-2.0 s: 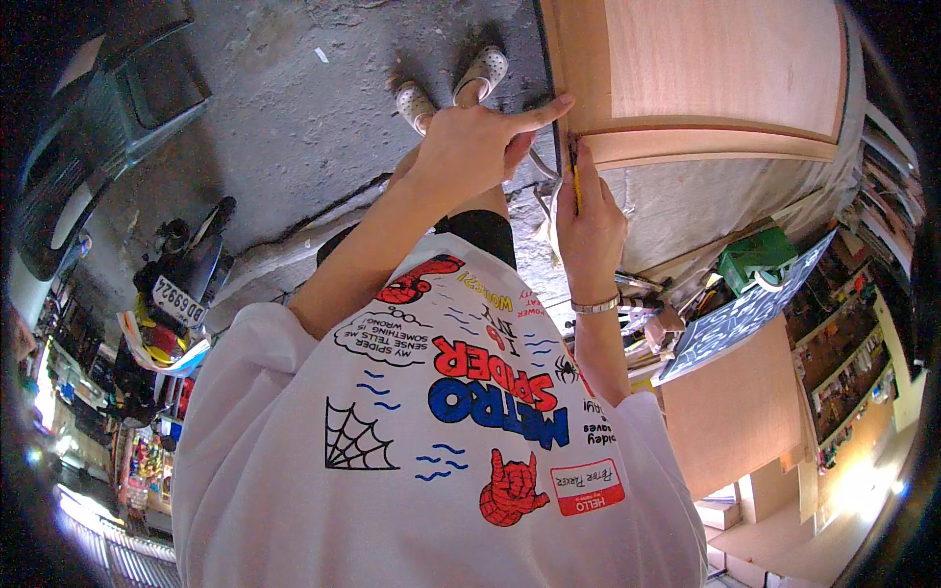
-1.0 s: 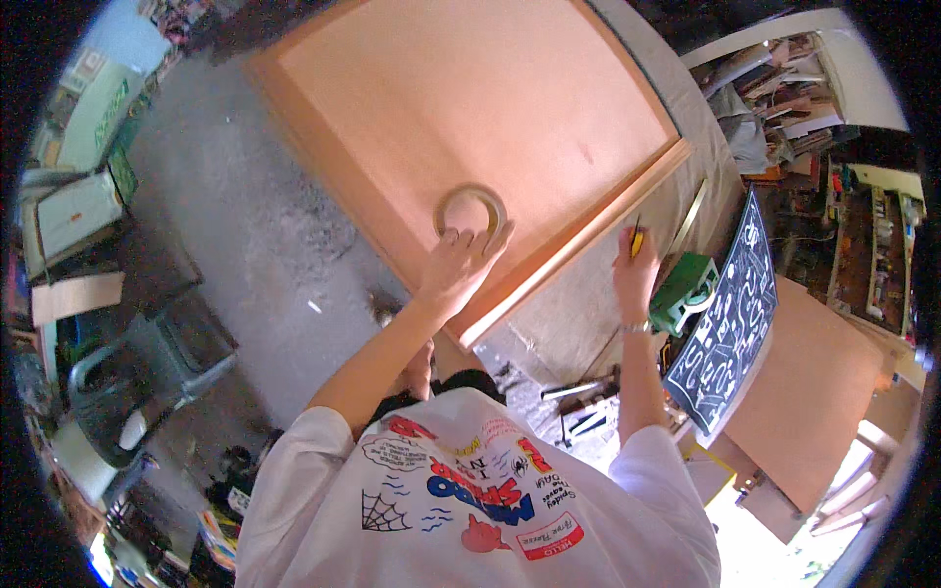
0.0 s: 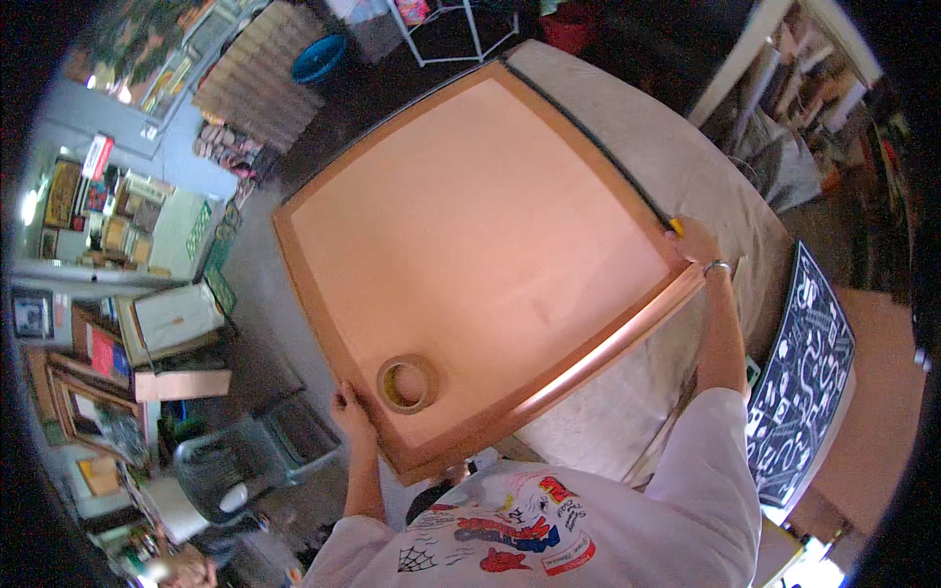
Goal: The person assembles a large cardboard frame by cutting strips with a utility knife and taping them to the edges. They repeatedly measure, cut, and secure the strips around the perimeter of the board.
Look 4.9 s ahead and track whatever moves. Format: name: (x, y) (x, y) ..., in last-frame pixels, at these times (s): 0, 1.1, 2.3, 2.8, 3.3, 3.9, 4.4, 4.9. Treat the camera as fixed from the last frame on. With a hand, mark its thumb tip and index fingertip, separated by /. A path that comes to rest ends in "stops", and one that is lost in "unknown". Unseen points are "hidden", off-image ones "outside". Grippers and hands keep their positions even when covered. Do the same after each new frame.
large square framed board with brown taped edges: (470, 250) (512, 255) stops
yellow utility knife: (676, 226) (582, 473) (556, 457) (573, 482) (607, 455) stops
left hand: (344, 383)/(353, 391) (347, 178)/(344, 172) (538, 423)/(537, 418) (530, 441)/(532, 435) (440, 386)/(445, 373) (416, 362)/(450, 324) (311, 272)/(313, 254) (321, 263)/(326, 258)
right hand: (667, 233)/(674, 225) (577, 470)/(592, 471) (547, 463)/(573, 452) (559, 482)/(590, 475) (536, 466)/(543, 461) (522, 447)/(531, 442) (398, 353)/(410, 341) (329, 292)/(336, 283)

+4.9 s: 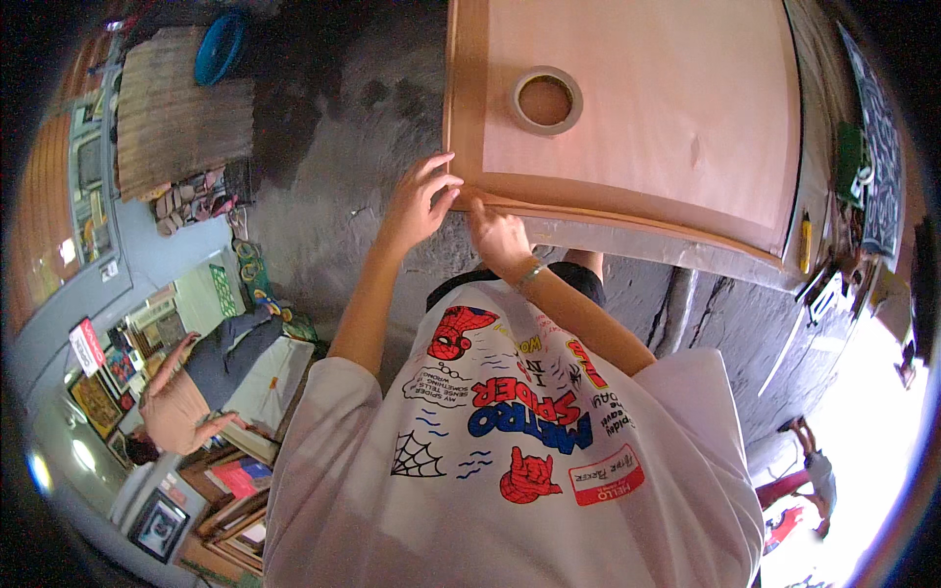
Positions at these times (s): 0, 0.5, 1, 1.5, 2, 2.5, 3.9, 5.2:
left hand: (455, 190)/(454, 181) (450, 193)/(457, 179) (615, 219)/(635, 185) (649, 220)/(670, 187) (642, 220)/(666, 178) (676, 226)/(706, 187) (755, 245)/(794, 207) (666, 269)/(681, 226)
right hand: (474, 219)/(474, 205) (462, 222)/(465, 203) (641, 241)/(646, 220) (737, 258)/(745, 244) (773, 258)/(784, 248) (766, 256)/(769, 252) (765, 252)/(768, 250) (762, 240)/(797, 272)

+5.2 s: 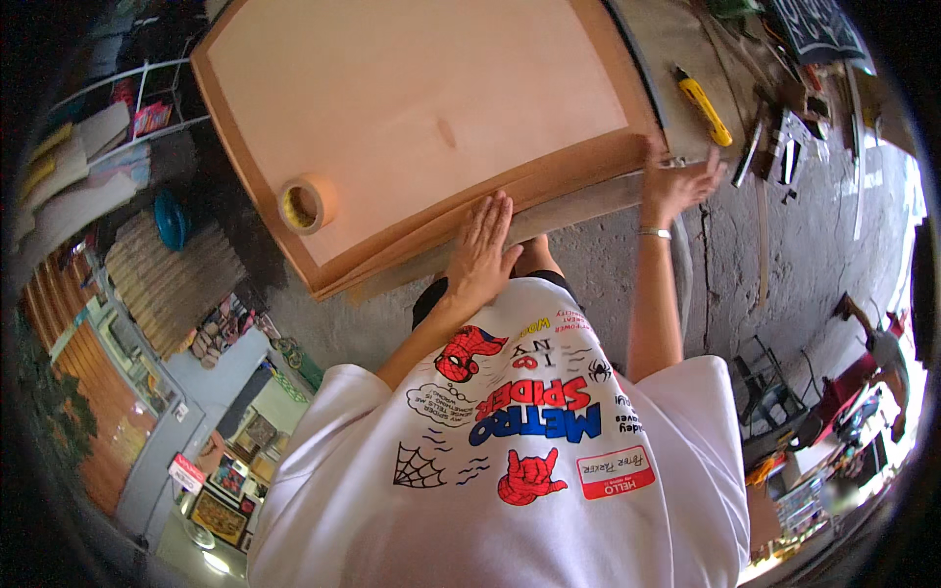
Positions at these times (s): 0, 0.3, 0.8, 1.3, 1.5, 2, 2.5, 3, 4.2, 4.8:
left hand: (520, 247)/(505, 198) (471, 267)/(460, 227) (394, 293)/(373, 262) (374, 300)/(344, 273) (404, 286)/(378, 254) (343, 291)/(311, 274) (326, 272)/(333, 283) (316, 284)/(337, 278) (326, 270)/(336, 274) (324, 269)/(337, 277)
right hand: (645, 139)/(715, 149) (519, 194)/(582, 163) (446, 224)/(490, 186) (531, 174)/(601, 164) (409, 241)/(444, 204) (390, 247)/(406, 212) (446, 217)/(484, 192) (330, 287)/(323, 251) (343, 301)/(325, 279) (525, 203)/(524, 173)

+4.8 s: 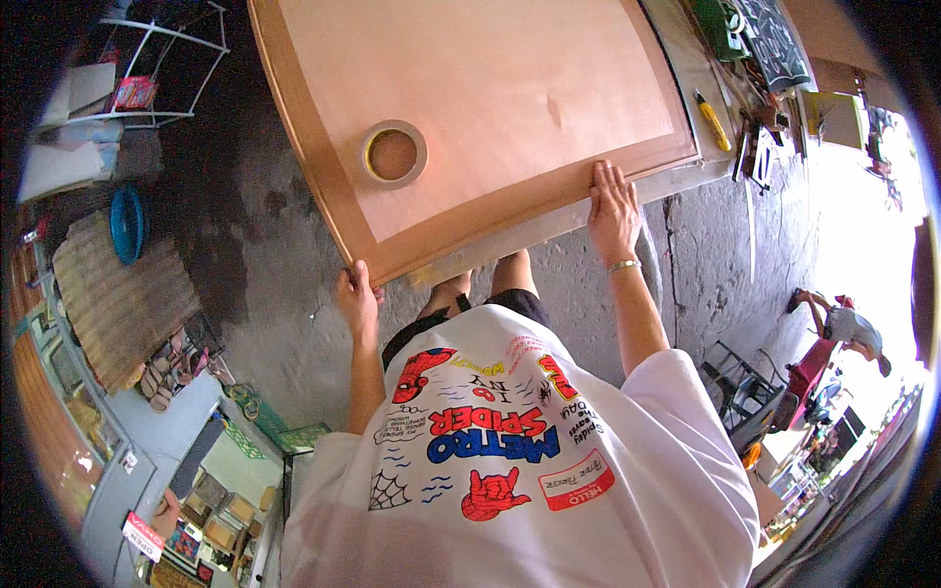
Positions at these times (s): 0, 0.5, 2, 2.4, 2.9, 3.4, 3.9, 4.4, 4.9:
large square framed board with brown taped edges: (478, 73) (478, 73) (469, 46) (461, 56) (422, 109) (468, 87) (463, 66) stops
roll of brown tape: (393, 153) (393, 153) (393, 153) (393, 153) (393, 153) (393, 153) (393, 153) (505, 143) (681, 164)
left hand: (356, 260)/(364, 275) (351, 266)/(354, 272) (494, 213)/(497, 216) (546, 206)/(529, 208) (460, 283)/(450, 286) (555, 243)/(550, 246) (438, 227)/(400, 208) (505, 155)/(492, 162) (660, 150)/(652, 144)
right hand: (595, 189)/(596, 163) (630, 171)/(639, 149) (653, 112)/(658, 116) (652, 130)/(652, 133) (634, 72)/(634, 72) (625, 24)/(629, 14) (659, 50)/(655, 40) (636, 161)/(624, 130) (679, 206)/(680, 177)

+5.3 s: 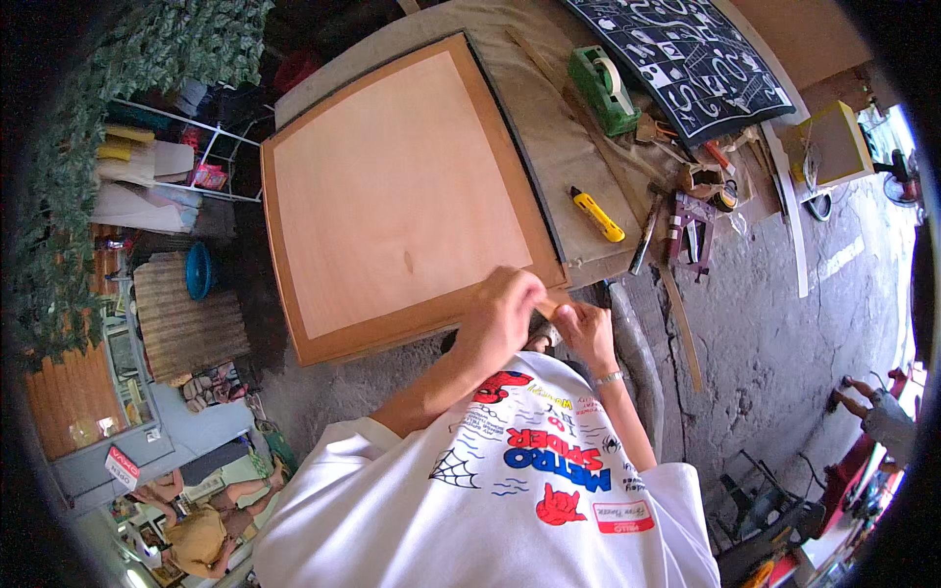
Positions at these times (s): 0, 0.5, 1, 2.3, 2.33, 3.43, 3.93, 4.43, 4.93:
roll of brown tape: (553, 309) (554, 348) (572, 308) (534, 209) (534, 208) (537, 231) (534, 230) (523, 212) (525, 208)
left hand: (538, 292)/(532, 289) (502, 183)/(492, 186) (452, 78)/(446, 80) (463, 39)/(450, 44) (462, 40)/(447, 43) (457, 38)/(465, 32) (462, 47)/(457, 46) (456, 33)/(447, 36) (460, 34)/(451, 40)
right hand: (554, 316)/(565, 321) (562, 335)/(571, 349) (564, 292)/(570, 302) (523, 178)/(530, 197) (523, 177)/(529, 196) (527, 197)/(543, 217) (524, 200)/(543, 217) (514, 177)/(532, 197) (517, 172)/(534, 195)

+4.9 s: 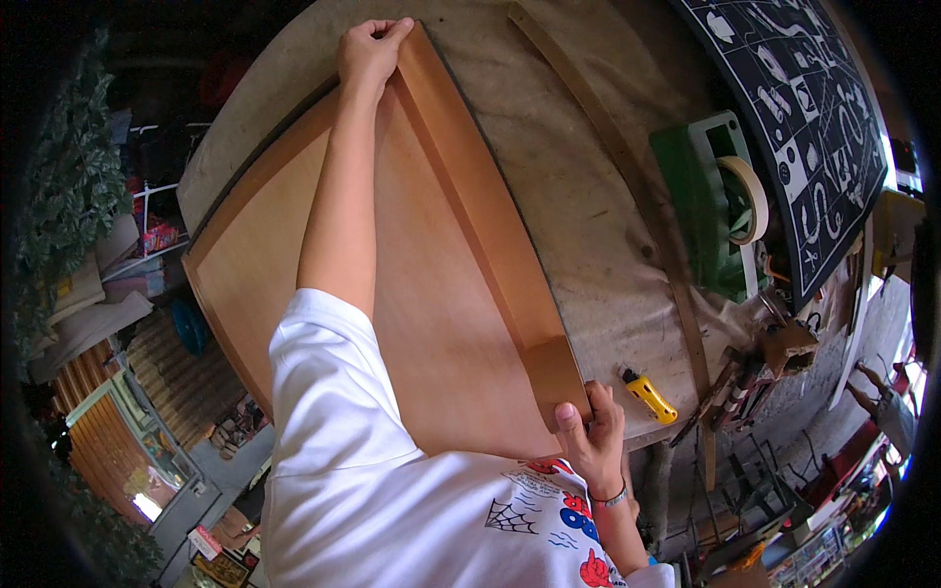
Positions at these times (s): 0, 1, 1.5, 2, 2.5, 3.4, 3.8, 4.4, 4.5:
roll of brown tape: (556, 381) (549, 408) (588, 503) (591, 497) (588, 485) (591, 467) (575, 453) (581, 434) (576, 434)
left hand: (411, 20)/(397, 31) (418, 45)/(430, 20) (419, 48)/(433, 26) (438, 63)/(427, 22) (469, 115)/(449, 56) (544, 285)/(518, 202) (557, 489)/(568, 467) (509, 402)/(525, 395) (503, 408)/(518, 398)
right hand: (551, 406)/(573, 416) (545, 446)/(562, 430) (581, 519)/(600, 530) (589, 497)/(601, 512) (583, 490)/(593, 501) (584, 474)/(592, 485) (590, 450)/(595, 447) (584, 413)/(584, 406) (576, 417)/(577, 411)

